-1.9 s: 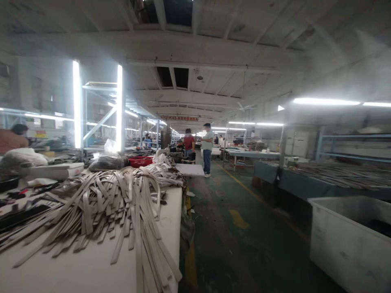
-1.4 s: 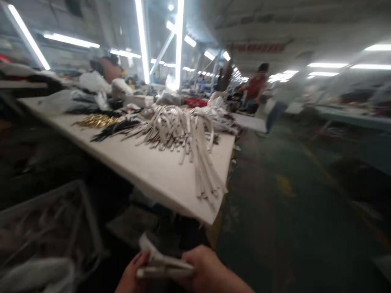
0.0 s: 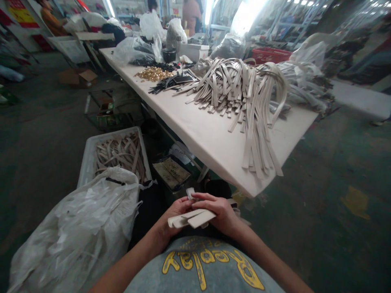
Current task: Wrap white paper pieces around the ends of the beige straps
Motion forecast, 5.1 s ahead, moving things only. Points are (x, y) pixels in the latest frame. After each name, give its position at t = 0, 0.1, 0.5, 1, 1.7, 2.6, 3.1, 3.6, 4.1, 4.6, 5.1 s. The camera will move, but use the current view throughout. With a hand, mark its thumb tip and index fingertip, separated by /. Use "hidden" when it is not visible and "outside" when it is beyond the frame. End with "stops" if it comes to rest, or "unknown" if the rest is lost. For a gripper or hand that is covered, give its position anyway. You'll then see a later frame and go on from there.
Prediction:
bunch of beige straps: (194, 217) (195, 214) (217, 221) (214, 169) (210, 186) (209, 196) (208, 197) (218, 185) (185, 181) (202, 180) (202, 176)
beige strap: (191, 196) (192, 196) (181, 193) (181, 215) (200, 217) hidden hidden hidden hidden hidden hidden
translucent white paper sleeve: hidden hidden hidden hidden hidden hidden (147, 186) (165, 188) (176, 186) (186, 191) (190, 193)
left hand: (197, 204)/(197, 201) (197, 204)/(199, 199) (159, 158)/(163, 155) (182, 195)/(186, 194) (208, 201)/(213, 204) unknown
right hand: (200, 215)/(193, 208) (200, 213)/(195, 210) (212, 242)/(217, 248) (205, 178)/(198, 169) (205, 193)/(205, 200) (205, 203)/(201, 195) (203, 206)/(199, 207) (206, 194)/(203, 197) (178, 199)/(180, 200) (194, 196)/(190, 204) (192, 190)/(197, 200)

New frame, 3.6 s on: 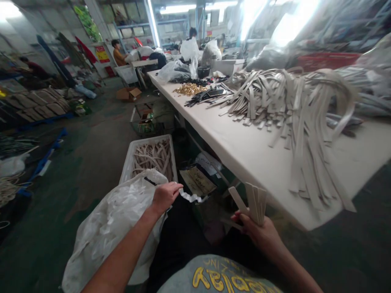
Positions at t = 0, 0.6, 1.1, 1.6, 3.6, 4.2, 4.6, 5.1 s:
bunch of beige straps: (253, 205) (216, 193) (235, 196) (235, 191) (228, 214) (239, 224) (248, 216) (240, 215)
beige strap: hidden hidden hidden hidden (213, 207) (222, 214) (224, 214) (222, 211)
translucent white paper sleeve: (191, 197) (206, 197) (217, 205) (221, 208) (196, 194) (200, 197) (200, 196) (203, 196)
left hand: (177, 190)/(182, 188) (199, 192)/(205, 190) (193, 188)/(196, 182) unknown
right hand: (238, 213)/(234, 215) (209, 212)/(209, 213) (226, 212)/(220, 220) (224, 205)/(228, 218) (234, 223)/(237, 232) (246, 229)/(246, 234) (244, 223)/(249, 235) (243, 222)/(247, 233)

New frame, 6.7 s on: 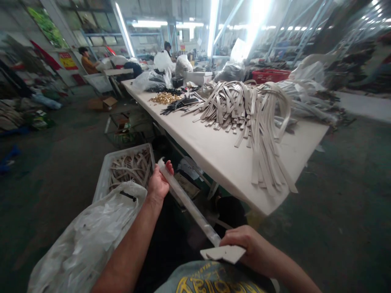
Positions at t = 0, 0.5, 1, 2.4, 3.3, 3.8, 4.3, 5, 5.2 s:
bunch of beige straps: (224, 254) (238, 195) (218, 210) (228, 223) (204, 226) (211, 220) (216, 208) (206, 193) (203, 192)
beige strap: (189, 205) (201, 247) (216, 233) hidden hidden hidden hidden hidden hidden
translucent white paper sleeve: (186, 201) (200, 253) (217, 236) hidden hidden hidden hidden hidden hidden
translucent white paper sleeve: hidden hidden hidden hidden hidden hidden (155, 224) (176, 198) (181, 215)
left hand: (157, 165)/(164, 162) (199, 212)/(202, 215) (217, 222)/(219, 211) (143, 188)/(141, 184) (195, 222)/(198, 232) (150, 269)/(155, 263) (150, 218)/(157, 216) (168, 196)/(167, 193) (182, 211)/(177, 223)
right hand: (223, 250)/(220, 257) (226, 203)/(216, 200) (214, 215)/(210, 215) (232, 233)/(233, 235) (201, 233)/(207, 241) (204, 228)/(210, 237) (207, 213)/(202, 221) (199, 206)/(196, 213) (195, 204)/(193, 211)

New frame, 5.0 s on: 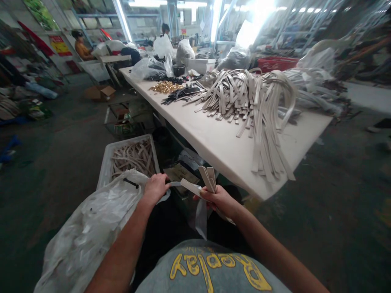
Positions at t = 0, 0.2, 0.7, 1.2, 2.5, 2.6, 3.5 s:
bunch of beige straps: (207, 181) (204, 180) (202, 175) (212, 179) (200, 200) (203, 202) (212, 200)
translucent white paper sleeve: (177, 186) (182, 201) (198, 207) (183, 193) (180, 195) (178, 193) (177, 182)
left hand: (170, 185)/(169, 182) (183, 198)/(179, 208) (201, 216)/(202, 212) (191, 196)/(189, 199) (194, 198)/(194, 197) (190, 196)/(190, 196) (192, 188)/(192, 189)
right hand: (200, 193)/(197, 199) (196, 191)/(194, 197) (195, 184)/(194, 189) (205, 184)/(205, 191) (205, 205)/(206, 211) (205, 208)/(208, 215) (210, 203)/(213, 210)

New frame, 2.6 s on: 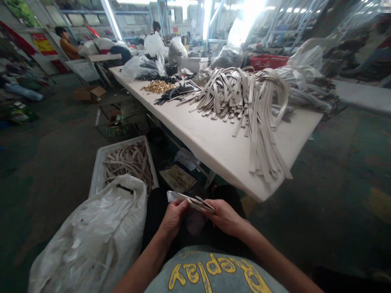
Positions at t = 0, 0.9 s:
bunch of beige straps: (202, 204) (211, 202)
translucent white paper sleeve: (175, 197) (174, 185)
left hand: (188, 200)/(188, 199) (190, 191)/(189, 192)

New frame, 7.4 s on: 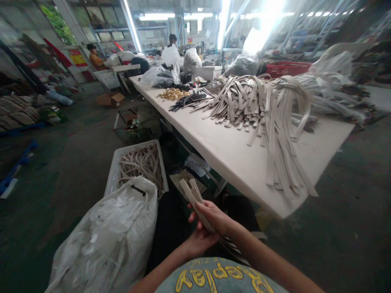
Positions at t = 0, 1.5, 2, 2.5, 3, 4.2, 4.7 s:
bunch of beige straps: (194, 198) (190, 214) (191, 208) (203, 201) (202, 182) (204, 166) (203, 164)
translucent white paper sleeve: hidden hidden (158, 230) (182, 211) (196, 207) (182, 207) (185, 213)
left hand: (219, 236)/(223, 229) (135, 222)/(138, 223) (162, 234)/(162, 231) (184, 223)/(181, 226) (175, 201)/(174, 199) (166, 242)/(169, 242) (171, 257)/(173, 259)
right hand: (195, 201)/(189, 207) (186, 227)/(193, 232) (190, 217)/(193, 225) (201, 211)/(196, 220) (196, 192)/(193, 200) (199, 171)/(197, 177) (198, 168)/(196, 174)

